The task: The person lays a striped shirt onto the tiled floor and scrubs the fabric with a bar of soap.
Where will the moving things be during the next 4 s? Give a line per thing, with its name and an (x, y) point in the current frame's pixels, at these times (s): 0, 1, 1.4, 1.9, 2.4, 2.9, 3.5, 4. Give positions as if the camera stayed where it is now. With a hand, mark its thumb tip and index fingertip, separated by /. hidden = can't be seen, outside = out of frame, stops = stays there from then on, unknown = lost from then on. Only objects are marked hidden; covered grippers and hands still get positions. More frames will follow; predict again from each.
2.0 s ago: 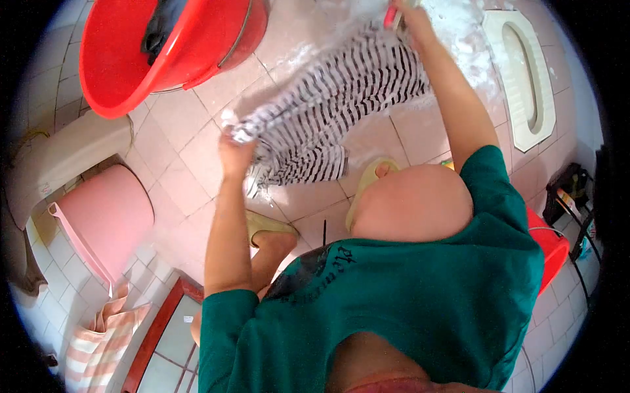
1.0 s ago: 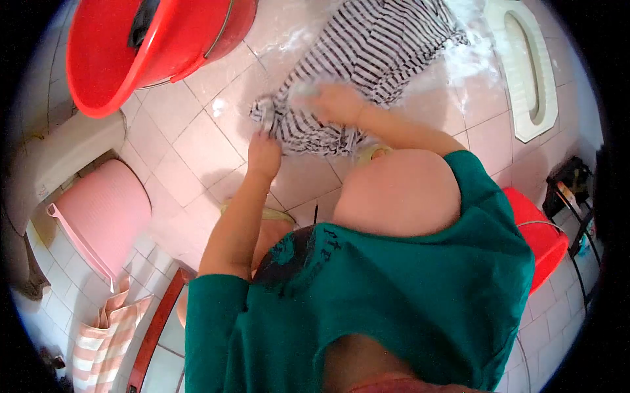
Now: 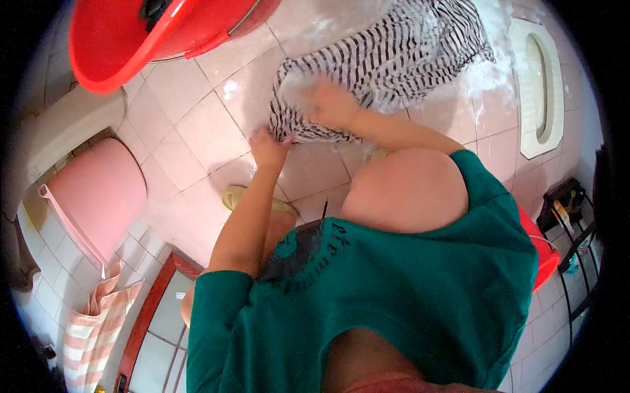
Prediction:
black and white striped shirt: (379, 67) (355, 74) (384, 65) (375, 71) (387, 65) (390, 57) (379, 71) (370, 74)
pale scrubbing brush with red bristles: (298, 91) (421, 9) (321, 96) (325, 112) (351, 85) (377, 70) (324, 97) (453, 28)
left hand: (283, 136)/(271, 135) (248, 126)/(234, 122) (301, 131)/(288, 118) (279, 138)/(266, 128) (288, 122)/(290, 100) (287, 130)/(284, 114) (284, 142)/(277, 129) (294, 128)/(283, 113)
right hand: (315, 96)/(309, 71) (416, 14)/outside (340, 104)/(323, 82) (341, 114)/(335, 94) (363, 105)/(365, 87) (377, 95)/(381, 77) (341, 97)/(340, 79) (444, 29)/(461, 26)

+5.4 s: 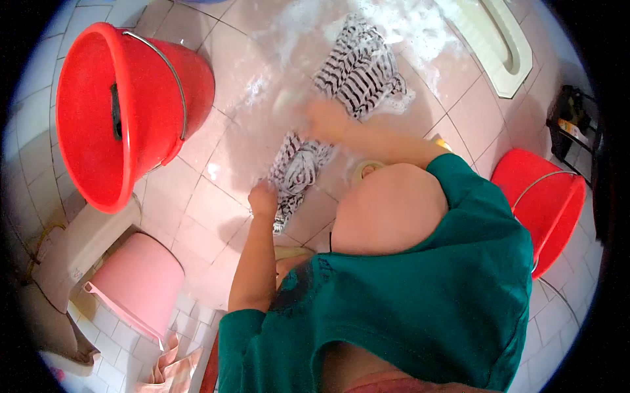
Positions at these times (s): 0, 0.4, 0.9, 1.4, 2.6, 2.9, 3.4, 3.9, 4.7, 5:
black and white striped shirt: (340, 93) (319, 115) (316, 110) (314, 106) (312, 118) (319, 112) (319, 110) (309, 131) (326, 106) (310, 132)
pale scrubbing brush with red bristles: (291, 108) (354, 24) (366, 15) (268, 165) (329, 97) (356, 59) (405, 43) (402, 43) (284, 134) (333, 54)
left hand: (273, 185)/(268, 187) (272, 181)/(267, 183) (262, 180)/(261, 179) (268, 175)/(243, 170) (265, 189)/(254, 171) (264, 185)/(253, 170) (283, 170)/(277, 155) (309, 220)/(306, 210) (279, 198)/(271, 191) (268, 202)/(262, 197)
right hand: (307, 130)/(305, 115) (337, 43)/(344, 26) (358, 24)/(361, 8) (291, 168)/(274, 162) (342, 111)/(338, 97) (346, 86)/(352, 67) (392, 53)/(398, 36) (387, 53)/(397, 34) (292, 153)/(283, 135) (323, 81)/(327, 64)

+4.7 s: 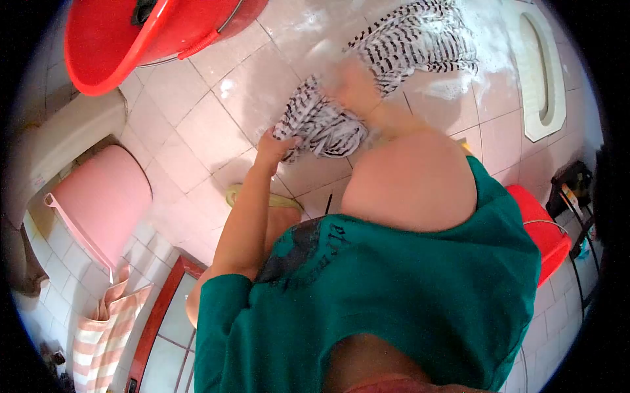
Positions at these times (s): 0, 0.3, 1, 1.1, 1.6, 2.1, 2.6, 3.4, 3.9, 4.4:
black and white striped shirt: (379, 64) (350, 82) (343, 86) (369, 66) (374, 61) (342, 82) (348, 70) (346, 65) (348, 74) (350, 69)
pale scrubbing brush with red bristles: (330, 71) (410, 21) (357, 32) (298, 65) (313, 45) (352, 26) (415, 19) (437, 31) (458, 41) (434, 10)
left hand: (295, 137)/(285, 128) (280, 138)/(272, 131) (288, 133)/(283, 124) (289, 137)/(285, 126) (282, 132)/(278, 128) (273, 112)/(272, 111) (271, 98)/(245, 87) (277, 143)/(261, 138) (266, 142)/(251, 117) (269, 134)/(275, 120)
right hand: (331, 94)/(329, 72) (389, 40)/(398, 27) (351, 41)/(357, 21) (307, 98)/(302, 75) (313, 72)/(312, 48) (341, 56)/(342, 31) (409, 26)/(413, 8) (407, 43)/(419, 32) (441, 43)/(456, 34) (414, 22)/(418, 11)

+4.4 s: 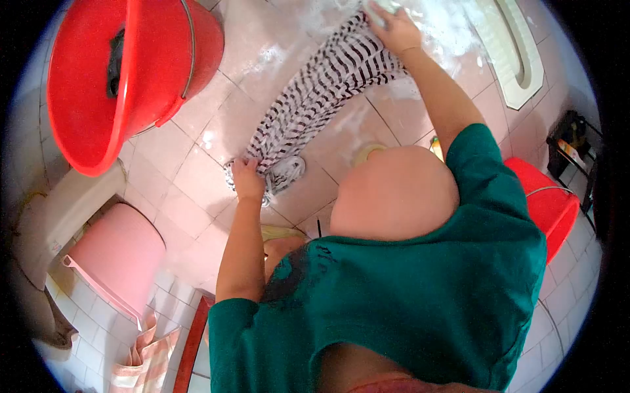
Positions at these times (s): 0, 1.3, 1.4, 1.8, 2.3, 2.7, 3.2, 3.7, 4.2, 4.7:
black and white striped shirt: (317, 93) (312, 94) (322, 85) (318, 83) (312, 86) (309, 89) (302, 85) (301, 86) (298, 90) (306, 82)
pale scrubbing brush with red bristles: (379, 12) (316, 35) (273, 126) (410, 6) (355, 8) (301, 5) outside (312, 0) (291, 19) (270, 132)
left hand: (257, 174)/(259, 160) (259, 180)/(256, 166) (260, 182)/(257, 167) (257, 179)/(256, 167) (258, 177)/(256, 166) (258, 179)/(255, 166) (255, 179)/(257, 166) (259, 182)/(255, 182) (257, 185)/(251, 183) (253, 181)/(246, 179)
right hand: (362, 31)/(365, 18) (311, 62)/(314, 40) (291, 106)/(283, 85) (396, 1)/(411, 6) (341, 4)/(364, 6) outside (316, 9)/outside (313, 20)/(314, 7) (299, 44)/(300, 33) (287, 110)/(276, 99)

